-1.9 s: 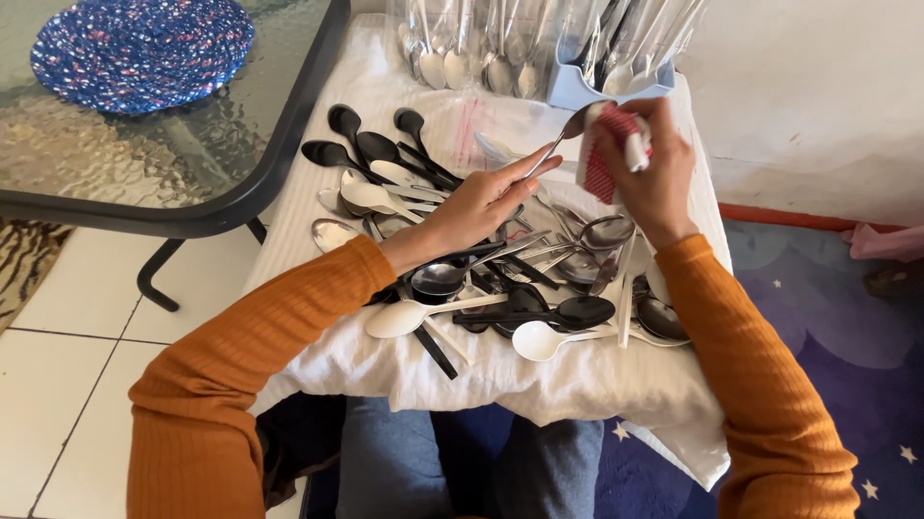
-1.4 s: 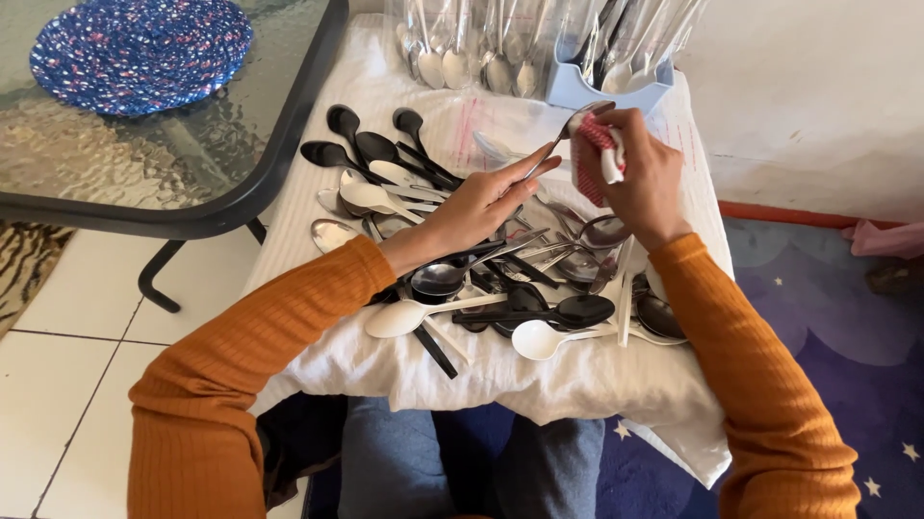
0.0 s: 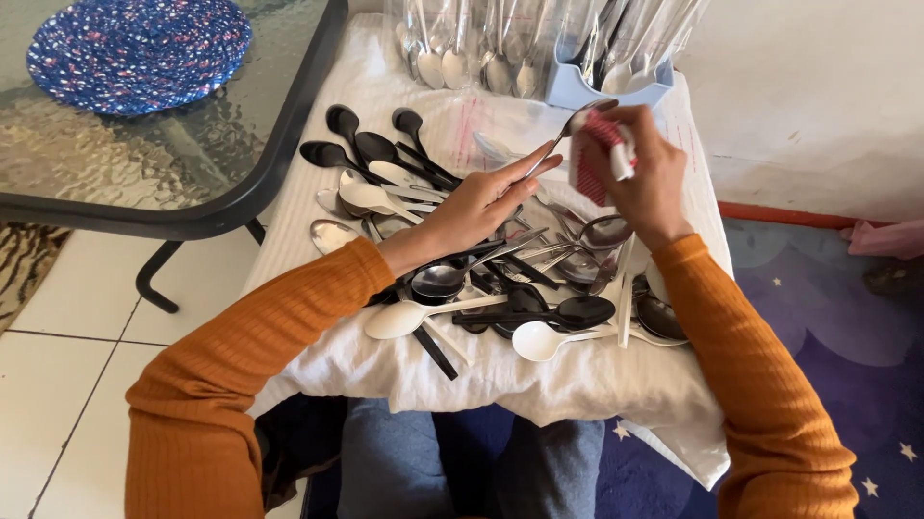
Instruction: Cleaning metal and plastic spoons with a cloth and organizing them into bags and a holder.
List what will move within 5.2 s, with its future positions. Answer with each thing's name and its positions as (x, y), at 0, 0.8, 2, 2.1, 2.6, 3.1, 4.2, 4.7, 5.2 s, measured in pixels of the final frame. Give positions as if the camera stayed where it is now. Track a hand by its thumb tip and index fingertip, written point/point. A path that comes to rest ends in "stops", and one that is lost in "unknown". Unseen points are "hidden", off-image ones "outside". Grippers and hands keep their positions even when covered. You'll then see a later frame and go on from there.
red and white checkered cloth: (598, 153) (553, 189) (557, 237) stops
metal spoon: (554, 146) (555, 125) (613, 113) (633, 103) (582, 150) (637, 112) (614, 151) (656, 130) (638, 129)
metal spoon: (514, 160) (514, 160) (514, 160) (514, 160) (514, 160) (492, 149) (507, 130) (458, 123) (462, 155)
clear plastic bag: (527, 130) (527, 130) (527, 130) (527, 130) (527, 130) (522, 142) (530, 131) (509, 130) (542, 144)
left hand: (532, 187)/(559, 141) (529, 161)/(553, 133) (526, 162)/(534, 111) (510, 147)/(514, 100) (480, 140)/(468, 140) (456, 108)/(453, 116) (458, 78)/(464, 75) (422, 80)/(426, 79) (526, 168)/(519, 89)
right hand: (581, 143)/(604, 119) (540, 187)/(546, 170) (611, 119)/(590, 117) (634, 111)/(620, 122) (583, 152)/(579, 163) (641, 111)/(618, 118) (628, 125)/(586, 147) (630, 129)/(631, 140) (611, 134)/(616, 136)

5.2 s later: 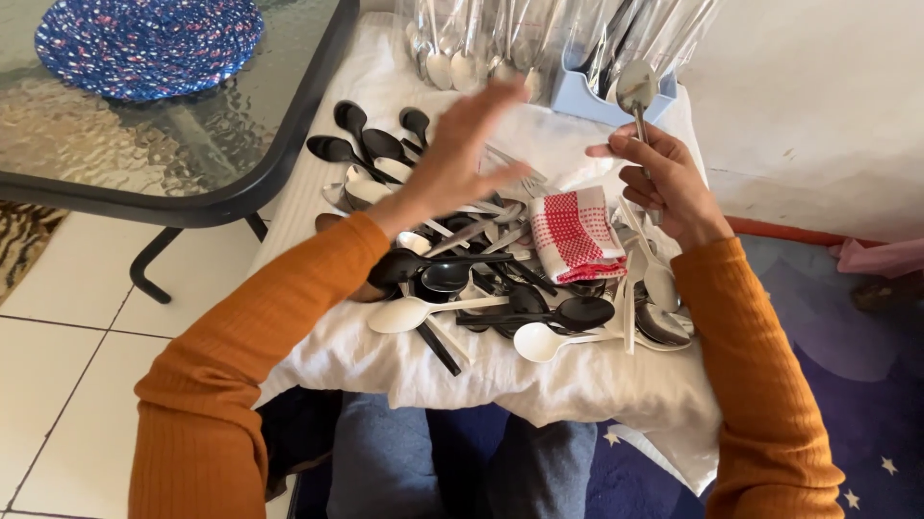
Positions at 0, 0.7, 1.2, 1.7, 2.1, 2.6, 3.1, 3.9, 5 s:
metal spoon: (642, 137) (608, 155) (647, 106) (729, 114) (698, 136) (661, 141) (598, 136) (555, 140) (559, 148)
clear plastic bag: (549, 147) (518, 104) (513, 104) (527, 122) (532, 133) (528, 136) (535, 137) (541, 140) (545, 151)
left hand: (531, 171)/(529, 92) (505, 115)/(525, 104) (508, 113)/(519, 99) (523, 140)/(533, 125) (529, 154)/(540, 136) (533, 165)/(555, 137) (537, 165)/(561, 136) (541, 183)/(560, 146) (467, 138)/(457, 120)
right hand: (615, 141)/(621, 143) (612, 165)/(605, 164) (668, 111)/(670, 113) (846, 104)/(779, 117) (804, 121)/(740, 133) (727, 114)/(695, 141) (636, 132)/(635, 131) (589, 149)/(583, 148) (609, 162)/(609, 151)

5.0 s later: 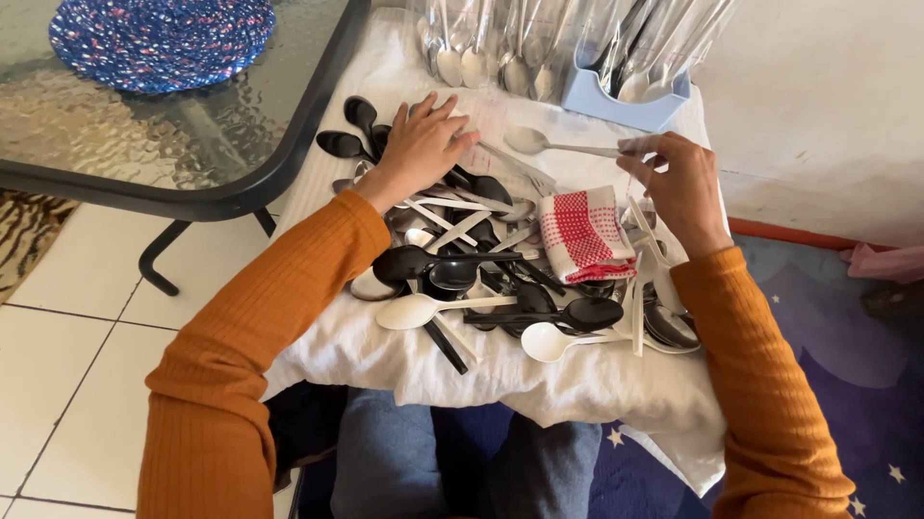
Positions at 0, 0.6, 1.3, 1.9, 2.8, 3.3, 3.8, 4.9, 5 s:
metal spoon: (570, 147) (558, 141) (565, 142) (567, 121) (553, 108) (548, 100) (542, 84) (570, 173) (568, 172)
metal spoon: (502, 156) (507, 153) (526, 153) (538, 140) (542, 124) (499, 109) (499, 109) (540, 161) (539, 163)
clear plastic bag: (556, 150) (554, 146) (555, 144) (563, 121) (559, 85) (530, 79) (526, 81) (568, 136) (568, 136)
left hand: (477, 136)/(467, 117) (468, 133)/(462, 96) (469, 141)/(470, 113) (494, 141)/(490, 78) (521, 141)/(525, 133) (529, 132)/(529, 115) (540, 141)/(542, 118) (557, 183)/(563, 171) (552, 184)/(557, 172)
right hand: (621, 163)/(621, 151) (622, 158)/(627, 143) (644, 140)/(645, 133) (630, 89)/(635, 74) unknown

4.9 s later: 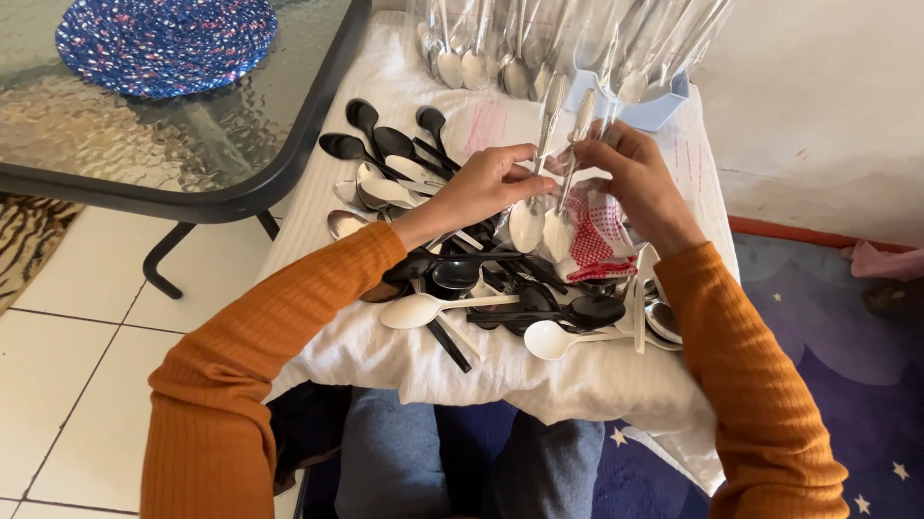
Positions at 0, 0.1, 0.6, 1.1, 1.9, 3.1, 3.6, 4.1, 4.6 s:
metal spoon: (570, 173) (568, 173) (574, 187) (573, 202) (562, 203) (557, 191) stops
metal spoon: (540, 161) (539, 163) (545, 172) (547, 173) (535, 174) (519, 168) stops
clear plastic bag: (567, 137) (568, 137) (579, 143) (588, 144) (578, 150) (547, 155) stops
left hand: (557, 183)/(563, 171) (552, 184)/(557, 173) (551, 192)/(555, 188) (544, 192)/(552, 189) (551, 177)/(555, 165) (534, 99)/(543, 67) (537, 96)/(543, 79) (536, 98)/(539, 67) (533, 98)/(531, 48)
right hand: (575, 143)/(577, 144) (570, 140)/(573, 147) (598, 127)/(595, 123) (616, 128)/(608, 128) (597, 134)/(593, 114) (601, 111)/(614, 101) (605, 108)/(617, 104) stops

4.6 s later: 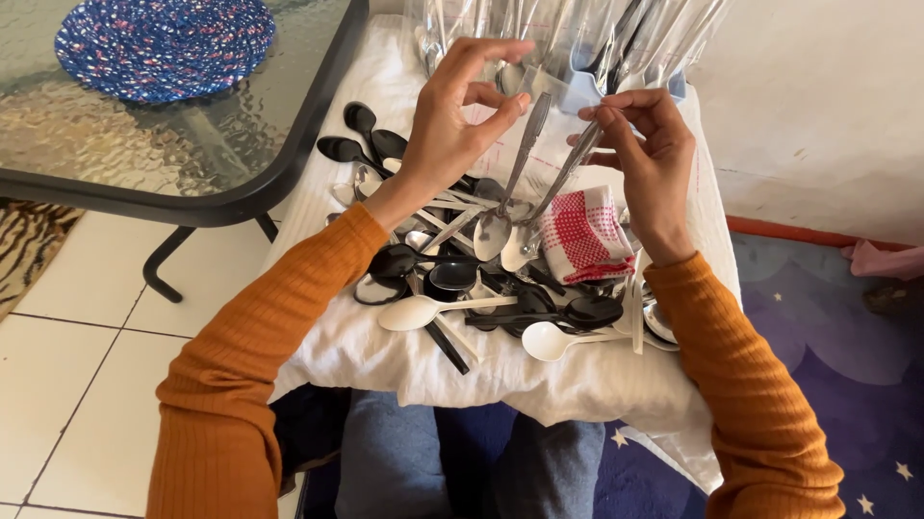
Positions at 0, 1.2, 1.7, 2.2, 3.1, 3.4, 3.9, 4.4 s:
metal spoon: (553, 192) (570, 152) (524, 87) (487, 35) (483, 48) stops
metal spoon: (515, 173) (524, 143) (493, 83) (468, 37) (462, 50) stops
clear plastic bag: (543, 161) (550, 131) (510, 77) (480, 36) (473, 44) stops
left hand: (528, 101)/(525, 52) (542, 159)/(540, 131) unknown
right hand: (602, 110)/(610, 111) (550, 153)/(563, 148) (586, 129)/(587, 108) (568, 154)/(562, 138) (566, 163)/(558, 157) (565, 163)/(557, 157) (560, 167)/(557, 157) (567, 211)/(578, 196)

